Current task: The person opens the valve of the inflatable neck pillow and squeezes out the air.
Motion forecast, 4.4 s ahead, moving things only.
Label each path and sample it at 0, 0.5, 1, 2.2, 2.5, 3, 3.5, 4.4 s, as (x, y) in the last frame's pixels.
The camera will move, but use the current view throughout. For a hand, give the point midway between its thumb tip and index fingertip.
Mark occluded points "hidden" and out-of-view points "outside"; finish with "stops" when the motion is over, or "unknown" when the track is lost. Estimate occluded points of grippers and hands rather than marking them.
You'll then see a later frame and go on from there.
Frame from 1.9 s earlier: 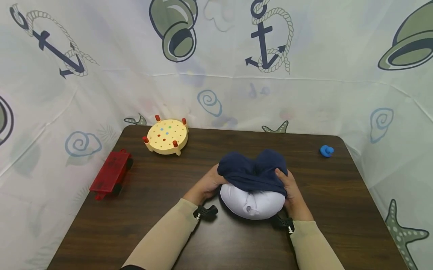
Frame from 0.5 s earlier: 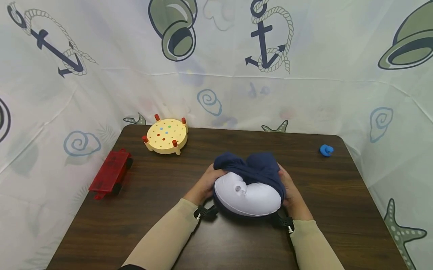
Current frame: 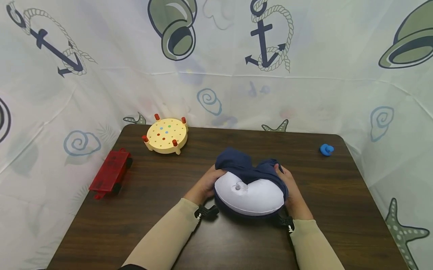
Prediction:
navy and white inflatable neck pillow: (250, 184) (248, 175) (247, 175) (248, 178) stops
right hand: (267, 165) (280, 162) (269, 162) (264, 166) (264, 164) (265, 164) (265, 162) (269, 162)

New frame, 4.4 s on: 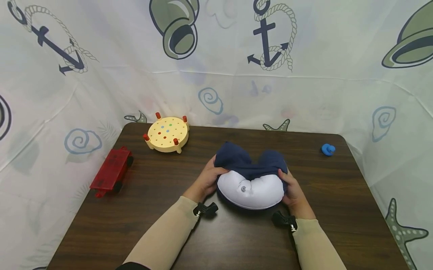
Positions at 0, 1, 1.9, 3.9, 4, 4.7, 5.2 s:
navy and white inflatable neck pillow: (251, 178) (252, 180) (255, 171) (255, 190) (254, 188) (251, 187) (255, 178)
left hand: (225, 163) (225, 166) (222, 155) (239, 161) (237, 160) (233, 164) (230, 158)
right hand: (270, 162) (268, 169) (293, 154) (264, 168) unknown

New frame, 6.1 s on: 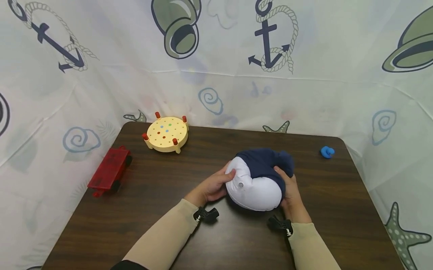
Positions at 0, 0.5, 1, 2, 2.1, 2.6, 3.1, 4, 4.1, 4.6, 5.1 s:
navy and white inflatable neck pillow: (258, 178) (257, 180) (256, 180) (260, 180) (260, 180) (260, 179) (260, 176) (258, 182) (252, 187) (250, 180) (247, 187)
right hand: (270, 163) (270, 165) (270, 165) (274, 164) (275, 164) (274, 165) (274, 163) (272, 161) (268, 162) (272, 159) (261, 168)

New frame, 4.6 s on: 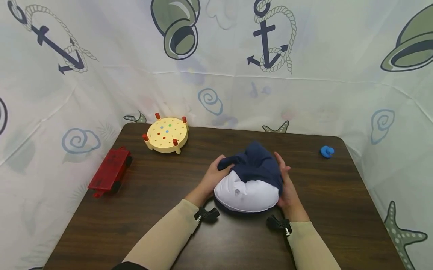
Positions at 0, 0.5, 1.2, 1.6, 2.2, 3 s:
navy and white inflatable neck pillow: (250, 180) (247, 187) (250, 189) (249, 188) (247, 184) (252, 171)
right hand: (271, 159) (261, 168) (260, 167) (262, 166) (268, 164) (266, 163)

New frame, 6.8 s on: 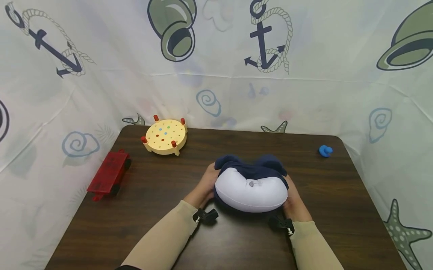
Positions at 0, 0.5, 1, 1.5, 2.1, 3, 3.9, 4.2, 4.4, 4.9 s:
navy and white inflatable neck pillow: (251, 184) (251, 183) (253, 168) (250, 173) (250, 173) (250, 173) (247, 175) (248, 176) (247, 176) (250, 177)
left hand: (227, 164) (224, 160) (227, 157) (239, 179) (233, 175) (232, 177) (231, 178) (233, 175) (236, 180) (233, 178)

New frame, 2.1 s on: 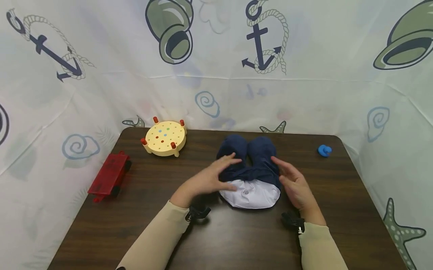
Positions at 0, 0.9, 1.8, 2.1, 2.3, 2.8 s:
right hand: (268, 169) (267, 167) (256, 173) (263, 171) (251, 179) (264, 172)

